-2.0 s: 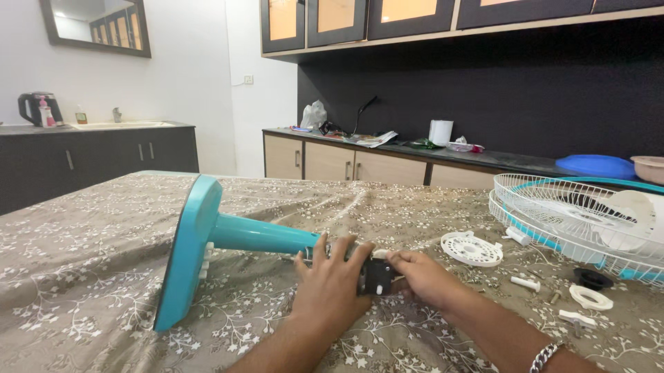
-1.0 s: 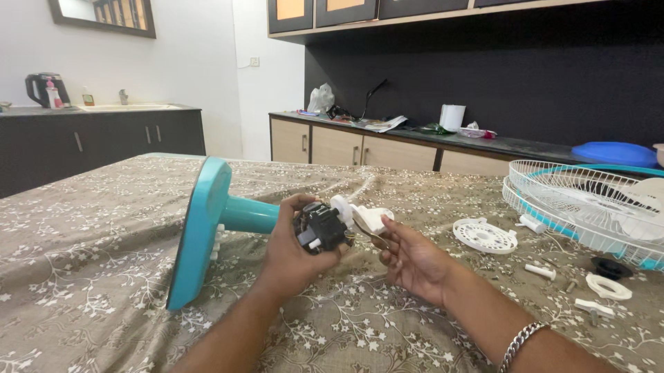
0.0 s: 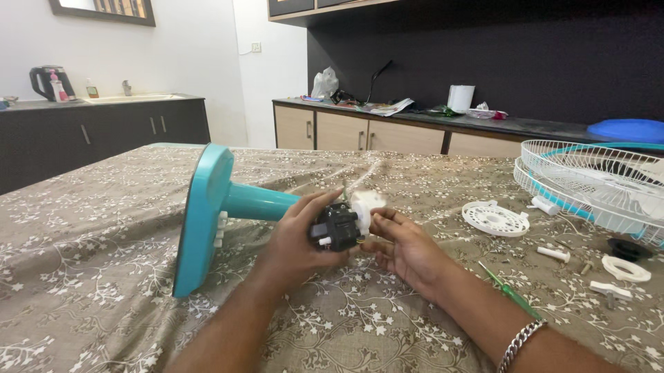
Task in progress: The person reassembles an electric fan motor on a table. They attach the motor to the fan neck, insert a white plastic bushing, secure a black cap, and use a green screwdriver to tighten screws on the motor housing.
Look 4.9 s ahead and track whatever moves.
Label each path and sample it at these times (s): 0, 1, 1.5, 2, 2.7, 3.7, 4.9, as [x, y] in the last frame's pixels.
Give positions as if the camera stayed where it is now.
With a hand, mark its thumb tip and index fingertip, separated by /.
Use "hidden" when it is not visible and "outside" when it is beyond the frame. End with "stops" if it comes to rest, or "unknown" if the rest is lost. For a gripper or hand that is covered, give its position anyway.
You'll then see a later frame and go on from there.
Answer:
fan motor with white plastic bracket: [336, 226] [312, 210] [333, 213] [348, 222] [348, 220] [395, 247] [401, 213]
left hand: [350, 259]/[338, 192] [316, 208]/[292, 180] [346, 226]/[313, 171] [370, 252]/[340, 184] [363, 255]/[339, 191] [384, 235]/[359, 221] [389, 180]/[378, 174]
right hand: [382, 217]/[377, 215] [381, 212]/[363, 227] [393, 205]/[365, 226] [399, 201]/[371, 217] [391, 205]/[373, 207] [417, 249]/[407, 223] [388, 242]/[408, 189]

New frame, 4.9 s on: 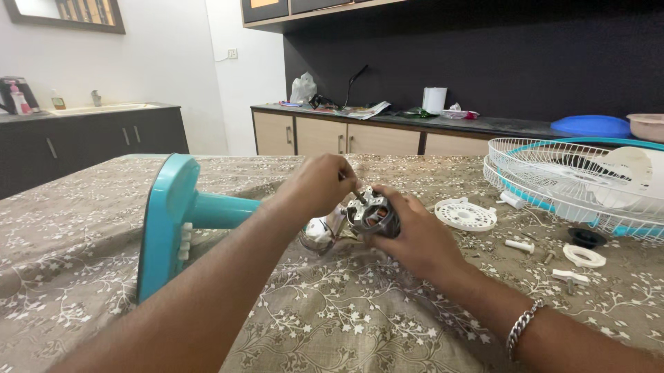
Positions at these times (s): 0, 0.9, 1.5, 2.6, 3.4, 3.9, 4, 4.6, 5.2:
fan motor with white plastic bracket: [371, 216] [379, 233] [372, 226] [353, 235] [359, 230] [371, 235] [371, 241] [368, 236] [353, 233]
left hand: [358, 184]/[349, 178] [312, 228]/[314, 206] [315, 219]/[327, 228] [332, 278]/[317, 236] [339, 281]/[342, 272] [364, 265]/[366, 254] [363, 265]/[370, 249] [357, 265]/[364, 220] [358, 232]/[352, 207]
right hand: [360, 244]/[378, 192] [379, 207]/[382, 239] [356, 246]/[397, 199] [370, 222]/[377, 216] [372, 226]/[391, 210] [377, 221]/[386, 217] [382, 217]/[383, 221] [377, 264]/[374, 210] [377, 245]/[380, 217]

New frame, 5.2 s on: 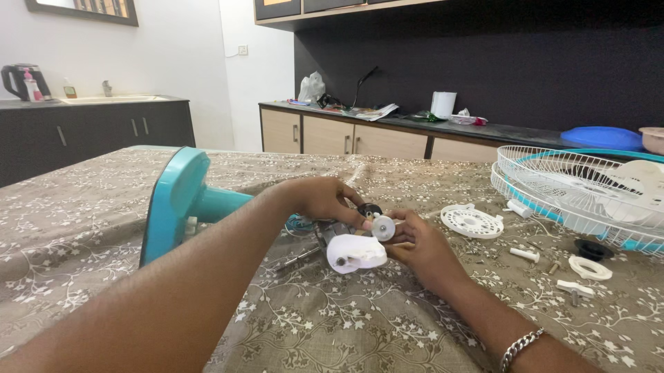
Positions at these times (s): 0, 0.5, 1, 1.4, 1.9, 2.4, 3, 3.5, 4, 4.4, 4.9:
fan motor with white plastic bracket: [359, 232] [354, 231] [355, 230] [348, 228] [346, 230] [348, 226] [353, 226] [353, 229] [349, 234] [348, 233] [342, 229]
left hand: [364, 231]/[358, 206] [366, 232]/[365, 200] [360, 242]/[348, 217] [320, 201]/[304, 178] [332, 249]/[295, 250] [312, 199]/[303, 223] [347, 238]/[342, 217] [347, 228]/[338, 219] [356, 243]/[349, 225] [338, 252]/[344, 227] [338, 245]/[330, 213]
right hand: [382, 244]/[387, 217] [372, 237]/[377, 208] [368, 236]/[377, 204] [364, 231]/[380, 206] [366, 231]/[386, 217] [372, 229]/[388, 215] [372, 230]/[388, 216] [366, 233]/[380, 213] [370, 237]/[380, 213] [368, 234]/[378, 210] [358, 248]/[357, 219]

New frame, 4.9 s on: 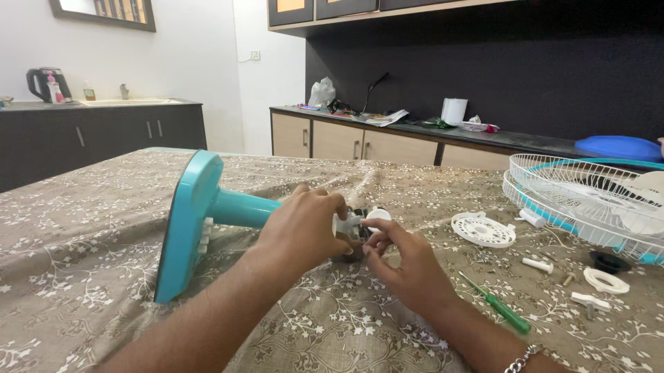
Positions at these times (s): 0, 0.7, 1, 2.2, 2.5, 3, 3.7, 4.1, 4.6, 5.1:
fan motor with white plastic bracket: [353, 235] [355, 232] [350, 236] [349, 241] [347, 244] [346, 249] [349, 247] [356, 249] [364, 244] [360, 250]
left hand: [348, 252]/[341, 219] [343, 257]/[347, 223] [341, 247]/[340, 215] [346, 217]/[350, 198] [350, 244]/[348, 203] [357, 260]/[358, 237] [357, 269]/[355, 247] [363, 269]/[358, 242] [374, 233]/[372, 224] [374, 247]/[371, 231]
right hand: [368, 255]/[367, 226] [353, 261]/[349, 251] [361, 250]/[356, 246] [377, 249]/[375, 248] [379, 246]/[374, 243] [384, 247]/[381, 241] [376, 247]/[387, 195] [374, 244]/[378, 213] [382, 247]/[394, 226] [390, 261]/[397, 235]

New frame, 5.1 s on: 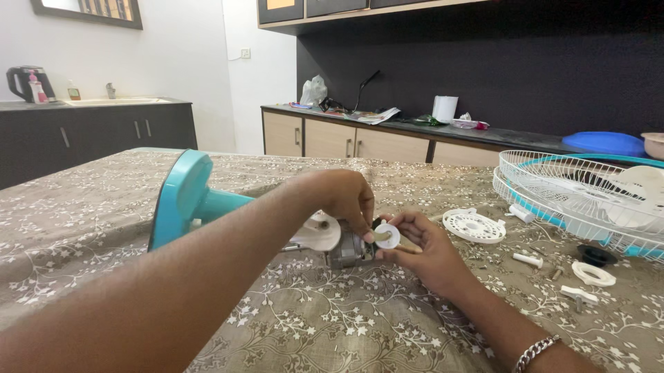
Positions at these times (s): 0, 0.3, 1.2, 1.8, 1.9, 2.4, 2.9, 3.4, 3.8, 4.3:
small metal screw: hidden hidden hidden hidden hidden hidden hidden [477, 257] [439, 234] [389, 226]
left hand: [367, 242]/[363, 226] [369, 245]/[374, 217] [359, 252]/[379, 209] [364, 247]/[379, 211] [363, 248]/[380, 212] [364, 252]/[384, 213] [366, 246]/[384, 212] stops
right hand: [383, 256]/[389, 230] [385, 253]/[385, 225] [380, 249]/[382, 221] [375, 245]/[384, 224] [375, 247]/[383, 224] [407, 229]/[406, 211] [486, 248]/[482, 244] [474, 259]/[476, 256] [439, 238]/[446, 240] [398, 228]/[390, 224]

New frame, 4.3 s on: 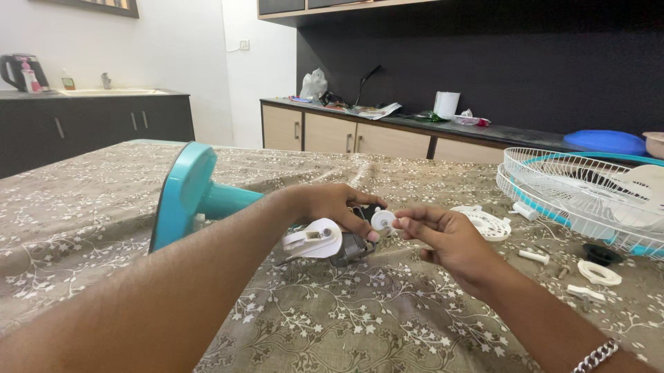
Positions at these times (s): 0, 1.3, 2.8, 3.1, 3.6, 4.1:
right hand: [403, 225]/[395, 221] [396, 231]/[391, 237] [392, 239]/[387, 227] [392, 236]/[392, 224] [393, 234]/[391, 225] [412, 217]/[422, 221]

